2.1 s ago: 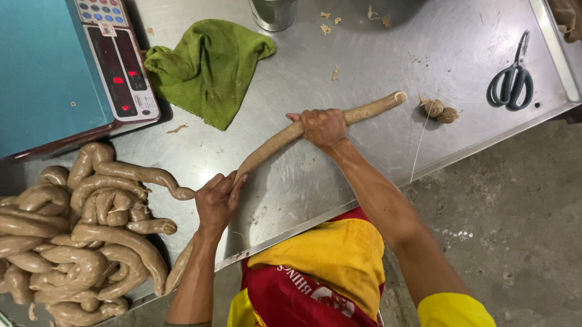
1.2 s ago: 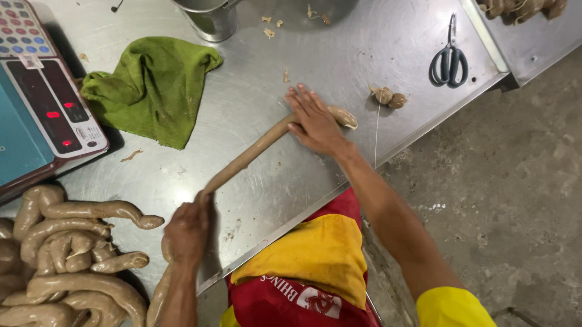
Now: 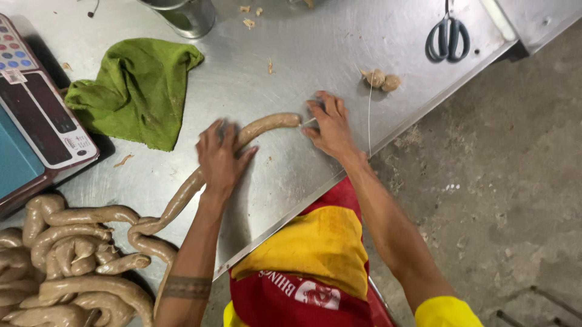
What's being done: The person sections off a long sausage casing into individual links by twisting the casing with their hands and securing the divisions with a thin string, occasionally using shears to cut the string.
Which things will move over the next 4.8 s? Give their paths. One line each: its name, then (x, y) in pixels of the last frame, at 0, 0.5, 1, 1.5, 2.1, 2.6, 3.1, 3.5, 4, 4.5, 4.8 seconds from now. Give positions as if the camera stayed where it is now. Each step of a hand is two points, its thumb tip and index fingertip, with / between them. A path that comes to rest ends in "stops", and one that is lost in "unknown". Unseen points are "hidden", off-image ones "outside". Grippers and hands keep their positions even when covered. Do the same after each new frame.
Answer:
long stuffed sausage casing: (191, 186) (195, 183) (184, 192) (179, 193) (161, 196) (153, 199) (162, 174) (162, 174) (161, 188) (183, 200) (193, 213)
dark-handled scissors: (447, 30) (447, 30) (438, 44) (357, 150) (224, 231) (226, 206) (266, 197) (430, 54) (458, 12) stops
small scrap of empty casing: hidden hidden hidden hidden hidden (216, 189) (228, 213) (234, 133) (240, 53) stops
left hand: (254, 147)/(235, 122) (278, 131)/(278, 119) (280, 129)/(267, 137) (236, 184)/(237, 181) (217, 188)/(220, 186) (207, 201)/(211, 194) (221, 213)/(225, 210) (235, 43)/(227, 33) (235, 180)/(223, 181) (241, 219)/(250, 230) (233, 43)/(217, 8)
right hand: (303, 130)/(308, 104) (322, 131)/(317, 124) (411, 48)/(420, 43) (379, 130)/(363, 133) (273, 202)/(271, 227) (260, 189)/(261, 214) (282, 200)/(279, 221) (421, 75)/(433, 82) (300, 110)/(304, 103) (251, 137)/(247, 109) (280, 159)/(283, 150)

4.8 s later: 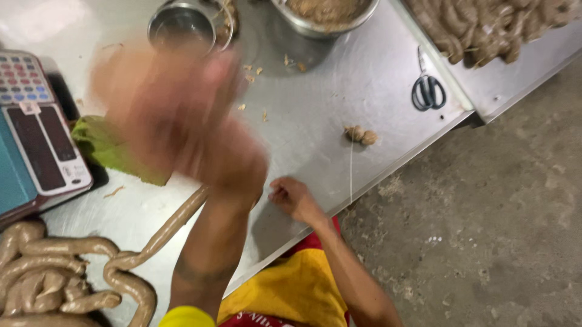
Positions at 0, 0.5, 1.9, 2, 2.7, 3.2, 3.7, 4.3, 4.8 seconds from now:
long stuffed sausage casing: (177, 221) (177, 221) (186, 203) (183, 204) (179, 202) (176, 201) (188, 200) (184, 195) (180, 198)
pair of small round sausage links: (361, 135) (361, 135) (361, 135) (361, 135) (361, 135) (361, 135) (352, 152) (326, 182) (291, 170)
thin white string: (351, 173) (351, 173) (351, 173) (351, 173) (351, 173) (357, 156) (326, 177) (307, 198) (284, 217)
left hand: (224, 89)/(215, 66) (279, 51)/(339, 38) (171, 229)/(161, 220) (173, 233)/(164, 223) (172, 225)/(163, 214) (223, 199)/(216, 172) (284, 183)/(289, 167) (286, 190)/(288, 184) (264, 170)/(265, 181)
right hand: (271, 194)/(275, 186) (334, 99)/(350, 72) (257, 179)/(251, 155) (254, 175)/(242, 150) (191, 173)/(188, 149) (341, 175)/(356, 164) (321, 201)/(311, 188) (334, 213)/(326, 208) (304, 235)/(297, 231)

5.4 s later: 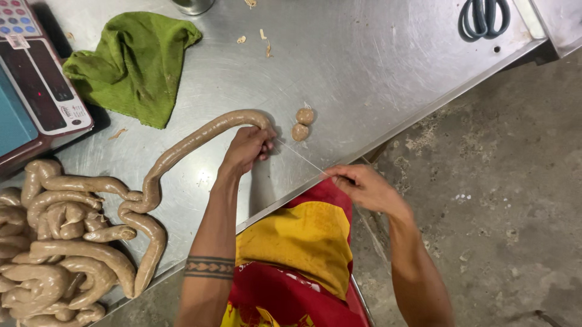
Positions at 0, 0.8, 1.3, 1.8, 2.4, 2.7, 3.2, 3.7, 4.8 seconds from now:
long stuffed sausage casing: (184, 147) (184, 147) (184, 147) (185, 146) (188, 146) (185, 147) (211, 76) (211, 76) (180, 145)
pair of small round sausage links: (303, 124) (303, 124) (303, 124) (303, 124) (294, 123) (298, 123) (318, 130) (318, 130) (318, 137)
thin white string: (303, 158) (326, 166) (301, 153) (303, 159) (372, 139) (372, 152) (377, 159) (389, 181) (401, 165)
left hand: (267, 133)/(273, 141) (252, 149)/(252, 154) (321, 197)/(330, 200) (285, 128)/(274, 137) (270, 145)/(272, 145) (276, 140)/(280, 147) (202, 48)/(201, 41) unknown
right hand: (335, 182)/(325, 175) (382, 195)/(371, 194) (357, 163)/(349, 154) (324, 165)/(317, 163) (447, 148)/(443, 145) (455, 170)/(449, 170) (440, 183)/(432, 183) (438, 201)/(432, 200) (486, 199)/(475, 199)

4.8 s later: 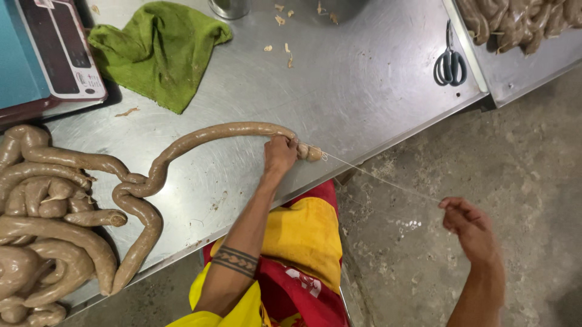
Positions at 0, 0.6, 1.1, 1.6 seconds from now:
pair of small round sausage links: (309, 153) (302, 147) (307, 144) (292, 137)
thin white string: (382, 180) (366, 204) (294, 182) (283, 175)
left hand: (294, 139)/(292, 144) (305, 176)/(328, 168) (296, 163)/(296, 147) (280, 146)/(276, 143)
right hand: (449, 210)/(441, 210) (432, 234)/(420, 239) (301, 190)/(297, 189) (300, 193)/(293, 191)

